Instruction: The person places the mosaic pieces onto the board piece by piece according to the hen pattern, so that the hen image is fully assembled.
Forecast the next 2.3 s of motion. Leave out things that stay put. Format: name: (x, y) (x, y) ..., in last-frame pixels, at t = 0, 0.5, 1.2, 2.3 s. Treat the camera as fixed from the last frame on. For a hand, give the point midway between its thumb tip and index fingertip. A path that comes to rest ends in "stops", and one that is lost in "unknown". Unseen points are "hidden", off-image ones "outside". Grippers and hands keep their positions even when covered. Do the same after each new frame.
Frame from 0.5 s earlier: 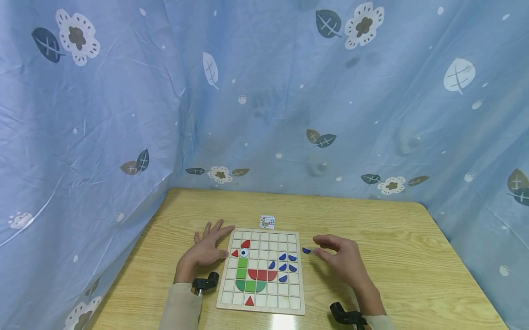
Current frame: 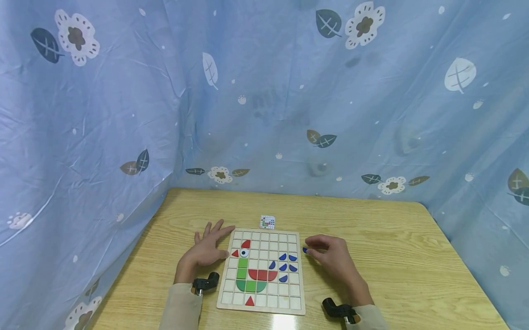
blue semicircle mosaic piece: (306, 250) (305, 249) (305, 266) (292, 278)
right hand: (308, 249) (307, 251) (307, 268) (292, 282)

